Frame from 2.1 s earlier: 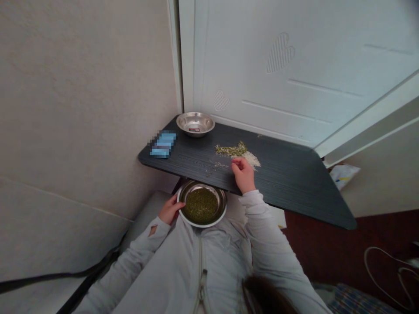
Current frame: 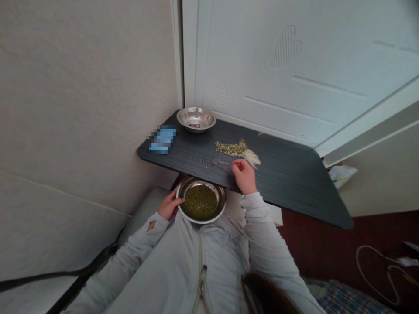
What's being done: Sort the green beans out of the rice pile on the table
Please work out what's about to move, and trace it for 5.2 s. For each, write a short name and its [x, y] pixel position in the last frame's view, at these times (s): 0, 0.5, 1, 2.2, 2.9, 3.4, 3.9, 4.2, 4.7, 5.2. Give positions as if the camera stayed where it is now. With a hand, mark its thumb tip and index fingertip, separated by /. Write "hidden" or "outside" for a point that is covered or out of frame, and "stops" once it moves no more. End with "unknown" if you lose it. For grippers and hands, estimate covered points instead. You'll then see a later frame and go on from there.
clear semicircular plastic scraper: [222, 166] [218, 168] [215, 171] [214, 172] [220, 166] [218, 167] [214, 172] [214, 170] [215, 171] [229, 163]
right hand: [234, 167]/[233, 164] [232, 170]/[230, 168] [229, 175]/[226, 173] [228, 175]/[225, 173] [231, 167]/[230, 164] [230, 169]/[228, 165] [226, 173]/[223, 170] [226, 173]/[224, 170] [227, 172]/[224, 169] [239, 165]/[238, 161]

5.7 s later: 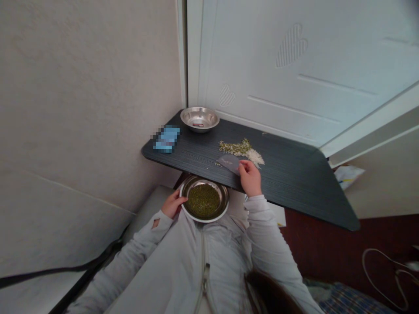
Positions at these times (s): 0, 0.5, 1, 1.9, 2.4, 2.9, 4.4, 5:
clear semicircular plastic scraper: [229, 163] [226, 165] [222, 167] [223, 168] [220, 170] [218, 174] [236, 166] [237, 168]
right hand: [240, 165]/[239, 162] [238, 167]/[236, 164] [236, 169]/[233, 165] [237, 170]/[234, 168] [233, 173]/[231, 172] [230, 175]/[229, 174] [248, 166]/[246, 165] [248, 169]/[246, 168]

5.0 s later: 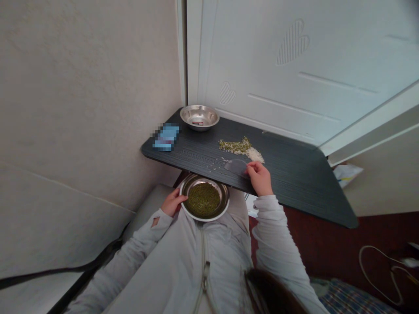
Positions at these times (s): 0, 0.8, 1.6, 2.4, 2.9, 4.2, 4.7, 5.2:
clear semicircular plastic scraper: [237, 167] [227, 176] [238, 160] [227, 160] [228, 161] stops
right hand: [248, 168]/[246, 167] [239, 176]/[238, 177] [247, 161]/[246, 160] [239, 161]/[236, 161] [239, 161]/[237, 161] stops

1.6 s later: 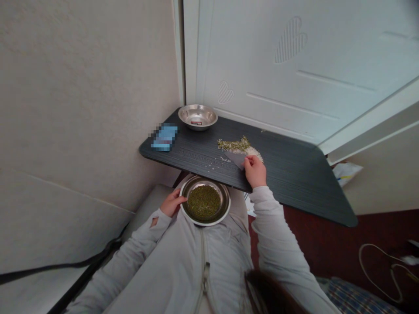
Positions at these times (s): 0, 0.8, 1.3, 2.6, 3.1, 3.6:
clear semicircular plastic scraper: [236, 160] [225, 159] [227, 160] stops
right hand: [246, 160]/[245, 159] [237, 160]/[235, 160] stops

